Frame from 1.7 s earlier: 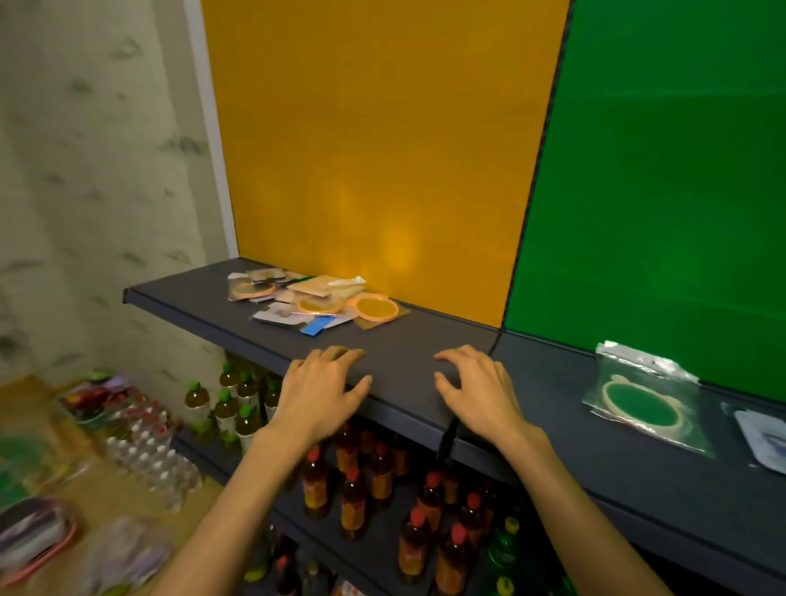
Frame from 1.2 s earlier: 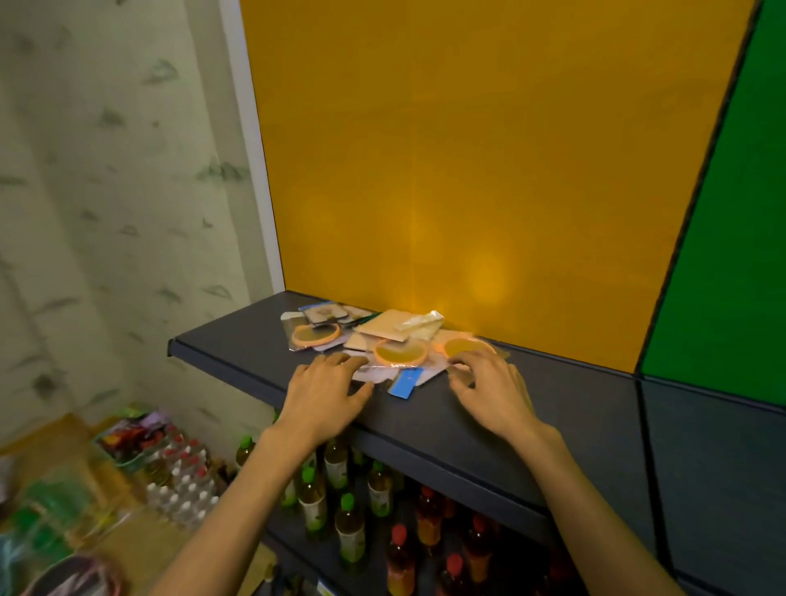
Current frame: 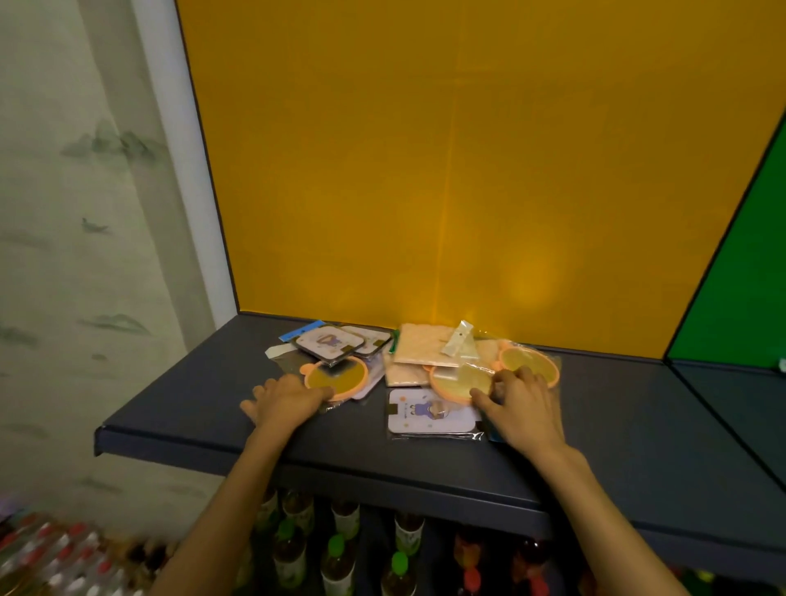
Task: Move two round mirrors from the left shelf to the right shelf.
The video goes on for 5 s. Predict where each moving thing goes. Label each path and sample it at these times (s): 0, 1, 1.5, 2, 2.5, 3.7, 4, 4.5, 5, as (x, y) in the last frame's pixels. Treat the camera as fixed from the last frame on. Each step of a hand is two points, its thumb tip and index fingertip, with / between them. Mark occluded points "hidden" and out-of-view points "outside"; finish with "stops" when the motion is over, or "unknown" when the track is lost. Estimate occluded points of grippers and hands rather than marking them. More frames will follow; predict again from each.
round peach bear-ear mirror in clear bag: (336, 377) (279, 395) (258, 358) (349, 343) (507, 380) outside outside outside hidden
round peach bear-ear mirror in clear bag: (462, 382) (450, 387) (457, 381) (493, 385) (670, 422) outside outside outside outside
left hand: (334, 385)/(296, 389) (278, 400)/(250, 403) (228, 342)/(230, 329) (326, 342)/(330, 333) (482, 374)/(485, 365) outside outside outside outside
right hand: (475, 390)/(495, 396) (447, 394)/(485, 397) (467, 382)/(475, 385) (512, 375)/(512, 381) (698, 446)/(719, 449) outside outside outside outside

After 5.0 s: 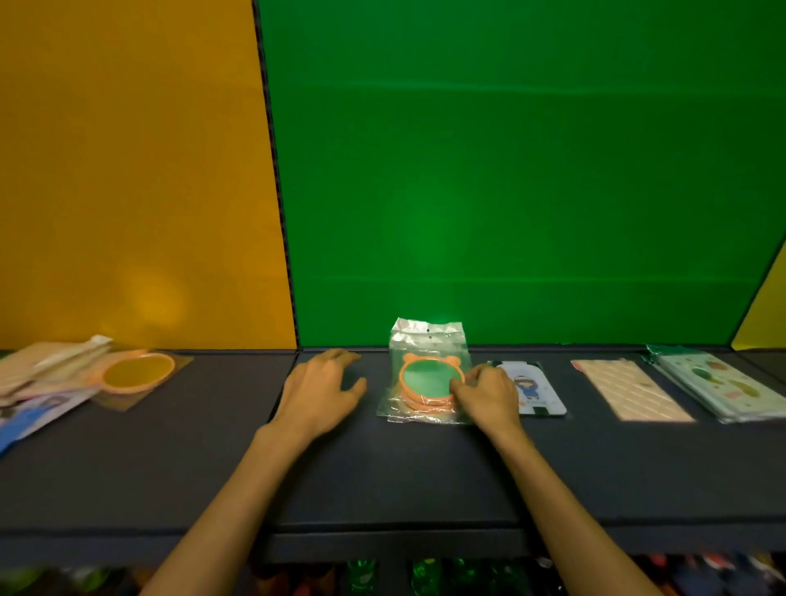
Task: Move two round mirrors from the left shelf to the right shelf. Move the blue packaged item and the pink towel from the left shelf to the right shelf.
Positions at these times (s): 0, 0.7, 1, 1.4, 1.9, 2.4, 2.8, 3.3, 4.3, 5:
pink quilted towel pack: (31, 364) (31, 364) (31, 364) (31, 364) (31, 364) (31, 364) (31, 364) (28, 369) (25, 351) (111, 381)
left hand: (365, 376)/(359, 349) (286, 410)/(277, 378) (162, 453)/(152, 413) outside outside outside outside outside outside outside
right hand: (453, 382)/(465, 393) (362, 402)/(363, 375) (262, 427)/(265, 393) (53, 481)/(77, 436) outside outside outside outside/(6, 392) outside (31, 424)/(34, 425)

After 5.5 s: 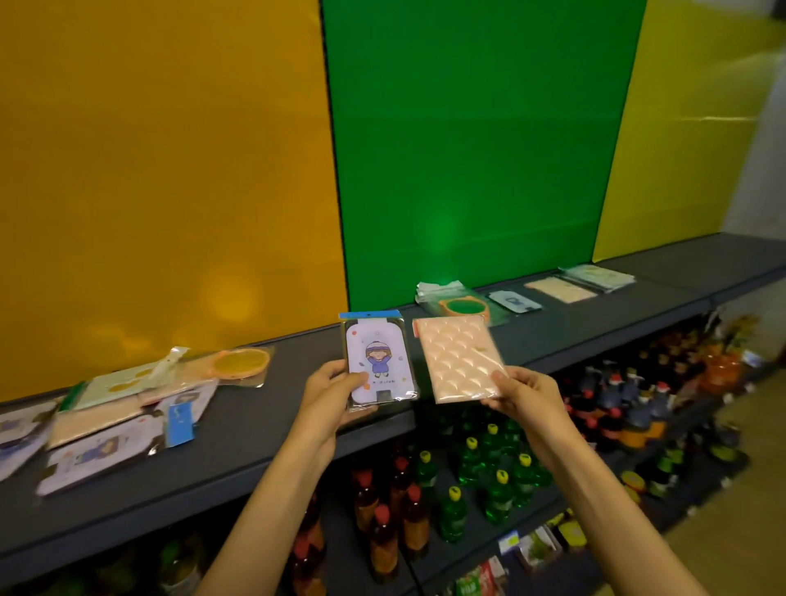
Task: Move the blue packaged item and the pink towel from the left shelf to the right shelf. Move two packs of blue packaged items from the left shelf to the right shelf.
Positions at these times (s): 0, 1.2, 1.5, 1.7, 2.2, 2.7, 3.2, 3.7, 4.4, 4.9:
blue packaged item with cartoon girl: (378, 360) (529, 292) (519, 292) (514, 295) stops
pink quilted towel pack: (461, 358) (576, 289) (567, 285) (562, 286) (554, 290) (562, 288) stops
blue packaged item with cartoon girl: (102, 451) (102, 451) (102, 451) (102, 451) (102, 451) (102, 451) (102, 451) (102, 451) (102, 451) (118, 444)
left hand: (366, 379)/(364, 366) (528, 293)/(530, 291) (520, 293)/(523, 292) (514, 294)/(509, 297) (531, 287)/(518, 280) (538, 288)/(519, 284) (481, 332)/(454, 322) (342, 437)/(303, 421) (106, 476)/(92, 457) (123, 455)/(110, 420)
right hand: (492, 372)/(482, 378) (606, 289)/(602, 294) (596, 278)/(593, 281) (591, 277)/(587, 279) (585, 280)/(587, 284) (558, 280)/(548, 278) (500, 315)/(484, 310) (396, 384)/(380, 374) (207, 400)/(202, 387) (172, 391)/(182, 383)

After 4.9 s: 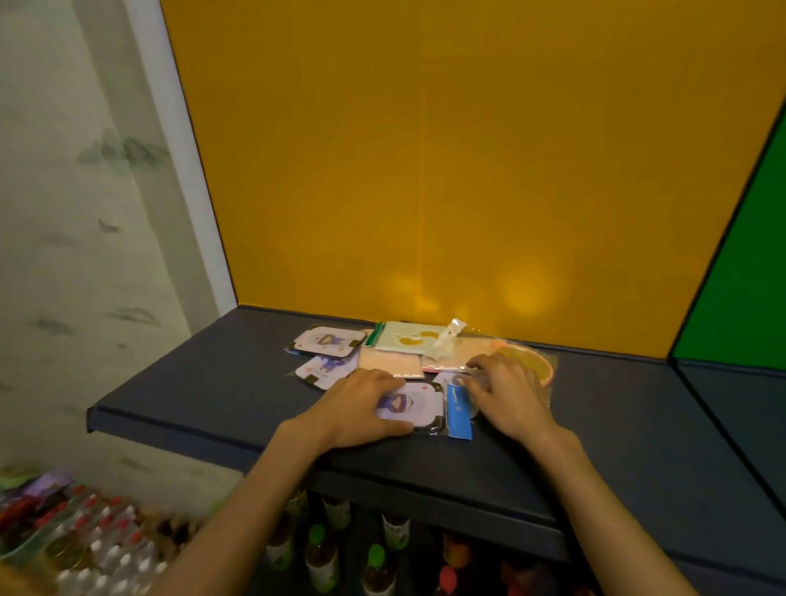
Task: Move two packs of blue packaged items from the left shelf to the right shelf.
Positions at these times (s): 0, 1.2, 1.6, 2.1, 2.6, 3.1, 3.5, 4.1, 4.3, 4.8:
blue packaged item with cartoon girl: (407, 404) (241, 358) (217, 354) (222, 349) (252, 350) (409, 384) (677, 487) outside outside outside
blue packaged item with cartoon girl: (329, 340) (329, 340) (320, 340) (319, 346) (336, 358) (505, 391) outside outside outside outside
left hand: (413, 424)/(403, 376) (231, 349)/(237, 344) (215, 362)/(218, 350) (218, 355)/(222, 344) (247, 355)/(251, 345) (400, 391)/(411, 378) (644, 492)/(655, 479) outside outside outside
right hand: (461, 375)/(467, 366) (357, 354)/(365, 347) (332, 346)/(349, 330) (311, 363)/(350, 346) (360, 360)/(359, 361) (531, 416)/(531, 415) outside outside outside outside

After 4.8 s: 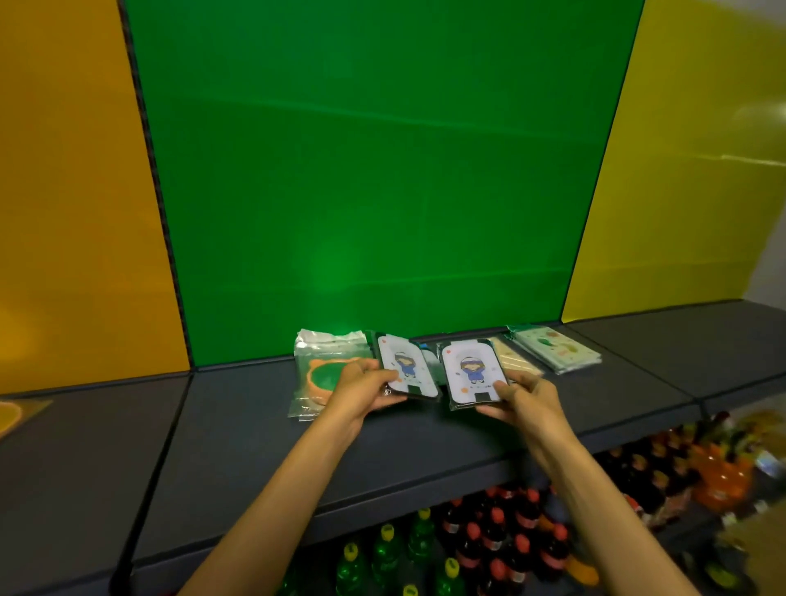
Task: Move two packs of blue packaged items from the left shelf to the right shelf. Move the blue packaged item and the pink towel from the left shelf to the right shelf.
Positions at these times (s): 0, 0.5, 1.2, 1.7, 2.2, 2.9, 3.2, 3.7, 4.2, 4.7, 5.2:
blue packaged item with cartoon girl: (407, 366) (430, 361) (418, 368) hidden hidden hidden hidden hidden hidden hidden hidden
blue packaged item with cartoon girl: (473, 371) (486, 356) (430, 354) (420, 362) stops
left hand: (398, 376)/(396, 371) (418, 372)/(411, 378) (393, 355)/(381, 338) (377, 354)/(365, 342) (345, 389)/(327, 360) outside outside outside outside outside outside
right hand: (494, 387)/(492, 379) (507, 365)/(503, 357) (450, 359)/(446, 354) (438, 363)/(447, 364) (393, 377)/(383, 360) (103, 486)/(100, 448) outside outside outside outside outside

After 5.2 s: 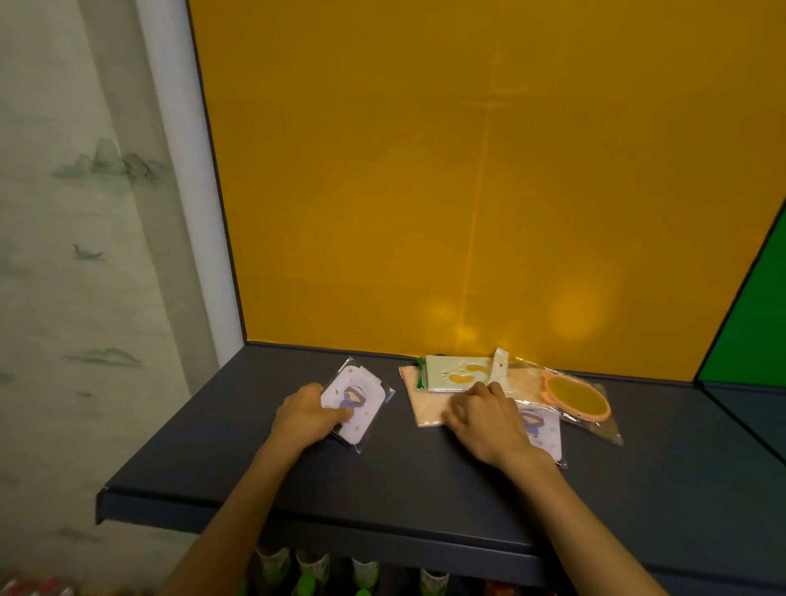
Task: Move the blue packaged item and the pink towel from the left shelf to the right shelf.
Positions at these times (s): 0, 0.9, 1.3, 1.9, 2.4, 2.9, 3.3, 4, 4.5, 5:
blue packaged item with cartoon girl: (352, 402) (305, 387) (328, 381) (575, 407) outside outside outside outside outside outside
pink quilted towel pack: (429, 403) (389, 411) (414, 402) (664, 428) outside outside outside outside outside outside
left hand: (353, 409)/(329, 406) (291, 386)/(288, 386) (321, 384)/(319, 382) (554, 422)/(550, 408) outside outside outside outside outside outside
right hand: (444, 408)/(456, 408) (389, 429)/(429, 422) (426, 406)/(440, 404) (711, 452)/(692, 450) outside outside outside outside outside outside

